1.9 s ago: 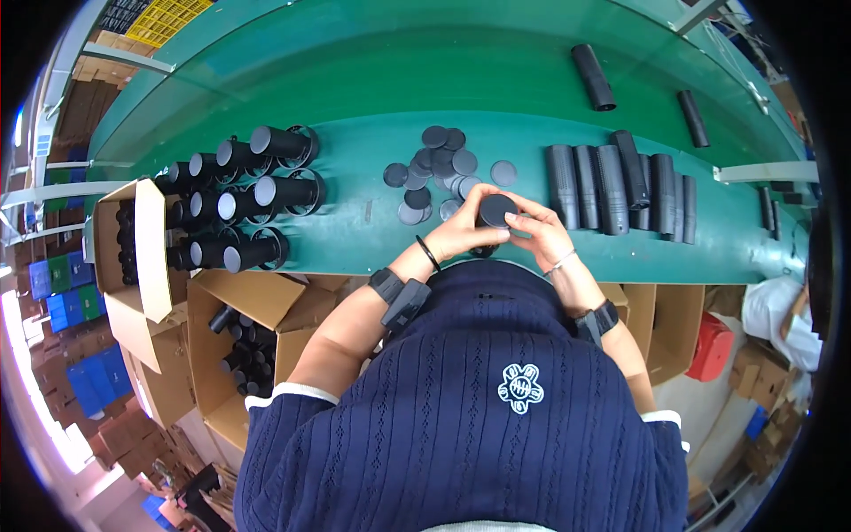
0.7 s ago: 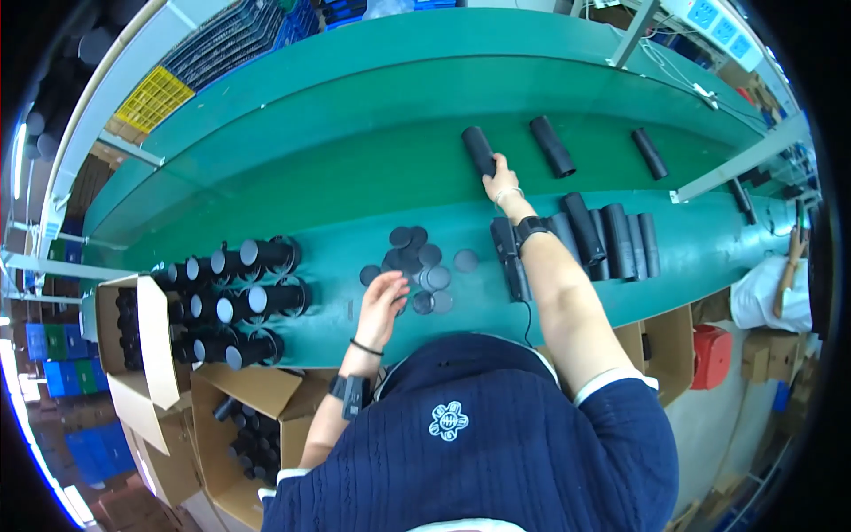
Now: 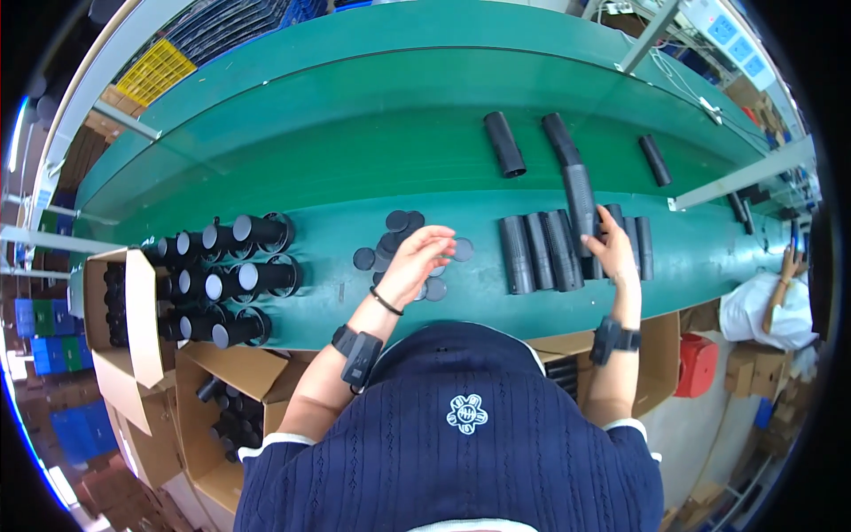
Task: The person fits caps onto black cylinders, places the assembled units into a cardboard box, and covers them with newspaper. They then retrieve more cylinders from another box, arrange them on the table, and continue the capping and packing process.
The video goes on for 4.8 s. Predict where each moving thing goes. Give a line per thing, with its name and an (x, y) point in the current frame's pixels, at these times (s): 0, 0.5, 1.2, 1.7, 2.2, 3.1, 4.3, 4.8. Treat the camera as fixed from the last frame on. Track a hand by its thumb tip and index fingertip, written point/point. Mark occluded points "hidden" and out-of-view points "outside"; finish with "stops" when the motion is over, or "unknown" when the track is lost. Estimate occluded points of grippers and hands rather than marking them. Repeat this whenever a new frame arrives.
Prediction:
black cylinder: (580, 207) (463, 277) (371, 296) (391, 300) (384, 306) (411, 299) stops
round black cap: (461, 249) (461, 249) (455, 246) (444, 262) (435, 268) (421, 295) (412, 302) (411, 303)
left hand: (444, 243)/(450, 231) (470, 299)/(463, 250) (374, 289)/(364, 263) (403, 302)/(390, 267) (391, 300)/(384, 269) (427, 319)/(418, 279) (430, 310)/(425, 284) (431, 313)/(425, 285)
right hand: (582, 244)/(594, 207) (494, 268)/(480, 251) (458, 255)/(452, 232) (471, 245)/(440, 231) (453, 264)/(432, 242) (440, 309)/(420, 275) (430, 318)/(411, 287) (430, 322)/(413, 290)

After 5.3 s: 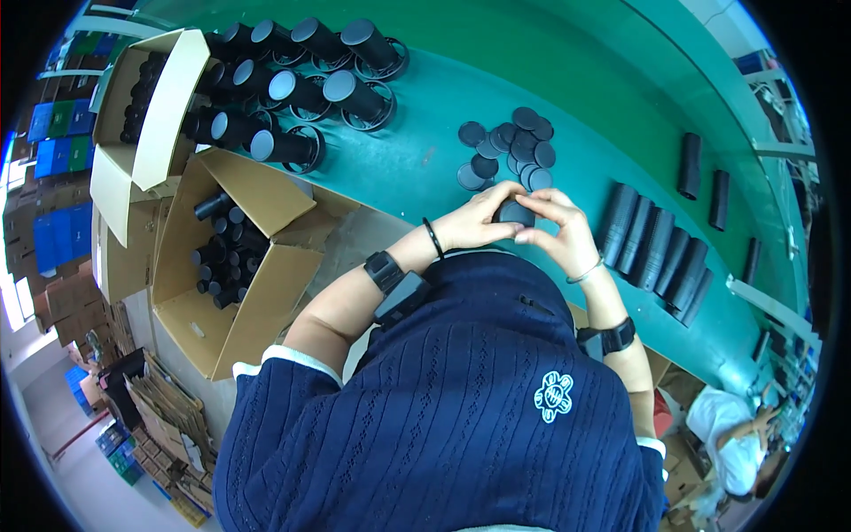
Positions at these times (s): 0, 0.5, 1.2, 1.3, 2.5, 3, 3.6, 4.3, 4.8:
black cylinder: (513, 214) (504, 217) (568, 194) (572, 193) (696, 164) stops
black cylinder: (654, 249) (654, 249) (654, 249) (654, 249) (648, 219) (688, 261) (646, 153) (760, 170) (760, 170)
black cylinder: hidden hidden hidden hidden (666, 256) (666, 256) (672, 258) (692, 257) (706, 226)
left hand: (519, 232)/(526, 192) (517, 238)/(521, 180) (545, 128)/(573, 157) (550, 127)/(579, 156) (605, 239)/(628, 208) (625, 238)/(646, 214) (617, 156)/(601, 128) (666, 241)/(686, 209) (664, 226)/(661, 184)
right hand: (521, 234)/(522, 197) (508, 214)/(499, 200) (568, 235)/(592, 189) (573, 234)/(596, 188) (609, 250)/(631, 219) (607, 270)/(632, 226) (640, 264)/(679, 246) (655, 264)/(674, 244) (655, 233)/(688, 208)

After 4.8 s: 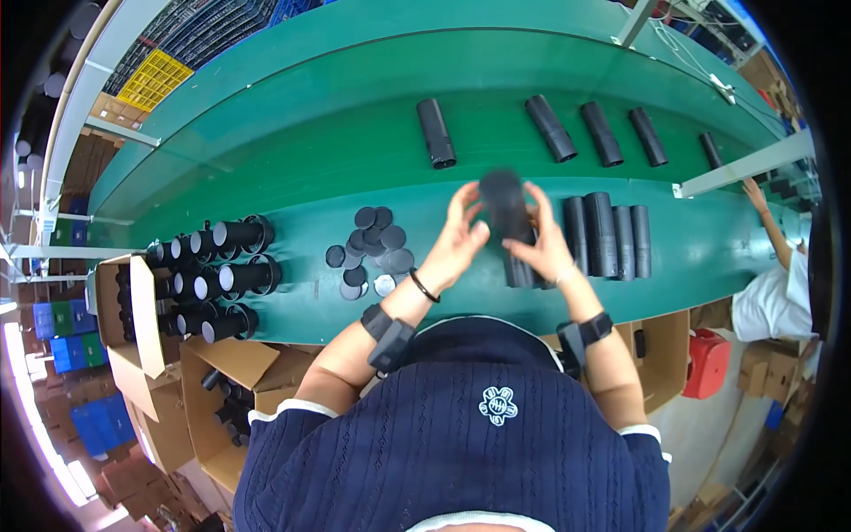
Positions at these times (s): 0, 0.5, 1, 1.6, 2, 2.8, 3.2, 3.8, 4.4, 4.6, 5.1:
black cylinder: (505, 207) (513, 122) (524, 129) stops
black cylinder: (517, 265) (512, 252) (485, 247) (408, 180) (390, 142) (423, 138) stops
black cylinder: (537, 240) (537, 240) (537, 240) (541, 240) (528, 240) (492, 242) (552, 128) stops
black cylinder: (600, 234) (600, 234) (600, 234) (600, 234) (600, 234) (600, 234) (600, 234) (604, 235) (482, 255) (478, 255) (395, 172)
left hand: (495, 233)/(481, 194) (521, 238)/(488, 200) (493, 269)/(490, 228) (417, 172)/(397, 160) (398, 152)/(367, 134) (511, 266)/(495, 225) (463, 239)/(461, 228) (477, 234)/(480, 226) (495, 285)/(494, 238) (495, 280)/(492, 238) (410, 179)/(397, 175)
right hand: (514, 237)/(533, 186) (524, 140)/(531, 129) (500, 242)/(490, 231) (538, 259)/(558, 222) (522, 268)/(537, 230) (480, 284)/(477, 252) (546, 150)/(571, 137) (591, 245)/(616, 210) (505, 255)/(497, 238) (500, 255)/(492, 238) (539, 229)/(549, 204)

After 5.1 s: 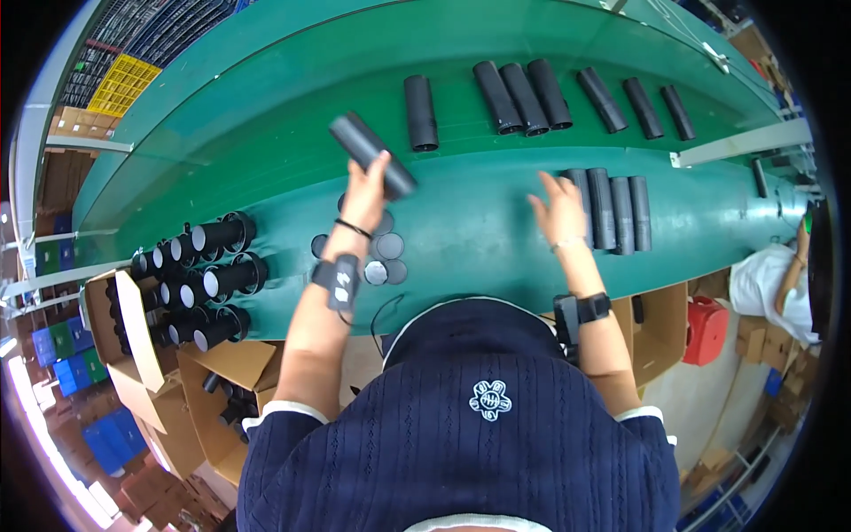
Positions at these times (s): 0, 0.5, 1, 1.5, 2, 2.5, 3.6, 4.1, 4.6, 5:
black cylinder: (372, 154) (316, 123) (368, 122) stops
black cylinder: (578, 205) (536, 206) (469, 230) (459, 221) (454, 224) (452, 229) (450, 228) (300, 141) (306, 145) (306, 145)
black cylinder: (601, 209) (601, 209) (601, 209) (601, 209) (601, 209) (601, 209) (601, 209) (594, 204) (474, 220) (456, 238)
left hand: (390, 158)/(376, 155) (350, 141)/(321, 118) (486, 255)/(480, 207) (469, 223)/(465, 197) (475, 249)/(464, 202) (469, 249)/(459, 201) (476, 248)/(459, 201) (313, 149)/(272, 137) (490, 245)/(478, 189) (477, 253)/(469, 209)
right hand: (533, 202)/(542, 175) (531, 233)/(558, 188) (501, 224)/(490, 205) (483, 212)/(473, 194) (469, 241)/(464, 201) (459, 251)/(461, 202) (476, 215)/(470, 194) (586, 222)/(611, 188) (492, 247)/(495, 209) (483, 223)/(473, 206)

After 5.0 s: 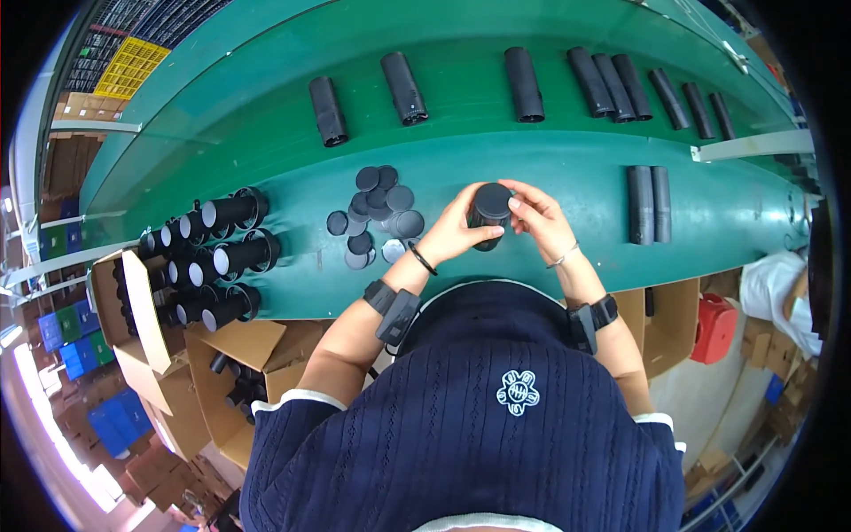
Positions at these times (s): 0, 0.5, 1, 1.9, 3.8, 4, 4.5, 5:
black cylinder: (489, 215) (495, 219) (482, 226) (465, 239) (484, 231) (476, 231) (699, 189) (692, 205)
left hand: (505, 233)/(497, 187) (505, 222)/(502, 194) (499, 223)/(493, 189) (498, 252)/(496, 216) (496, 248)/(481, 208) (491, 231)/(472, 193) (471, 223)/(475, 214) (470, 213)/(475, 208)
right hand: (512, 203)/(502, 185) (510, 204)/(498, 191) (506, 205)/(499, 181) (507, 256)/(502, 208) (485, 251)/(487, 201) (488, 256)/(494, 194) (684, 210)/(703, 200) (655, 206)/(673, 188)

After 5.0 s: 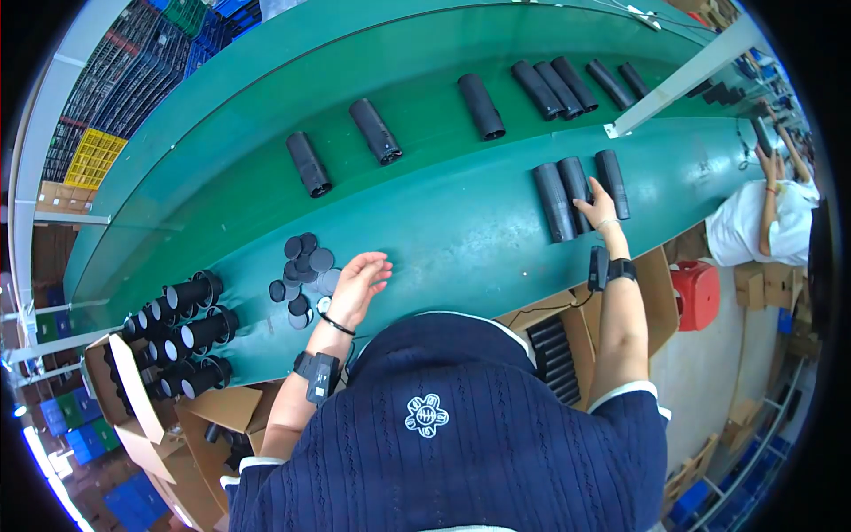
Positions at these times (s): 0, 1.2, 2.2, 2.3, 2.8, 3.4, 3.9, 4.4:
black cylinder: (553, 202) (553, 202) (553, 202) (553, 202) (546, 202) (419, 263) (408, 251) (601, 181)
black cylinder: (576, 193) (402, 261) (586, 180) (581, 179) (571, 183) stops
left hand: (378, 261)/(383, 255) (418, 263)/(410, 239) (408, 254)/(409, 239) (406, 254)/(410, 246) (405, 253)/(408, 245) (437, 286)/(423, 240) (399, 237)/(412, 225) (452, 228)/(458, 224)
right hand: (579, 199)/(595, 175) (418, 258)/(408, 235) (581, 200)/(600, 181) (581, 201)/(599, 184) (542, 209)/(556, 187) (437, 250)/(421, 238) (436, 272)/(429, 228) (598, 206)/(618, 186)

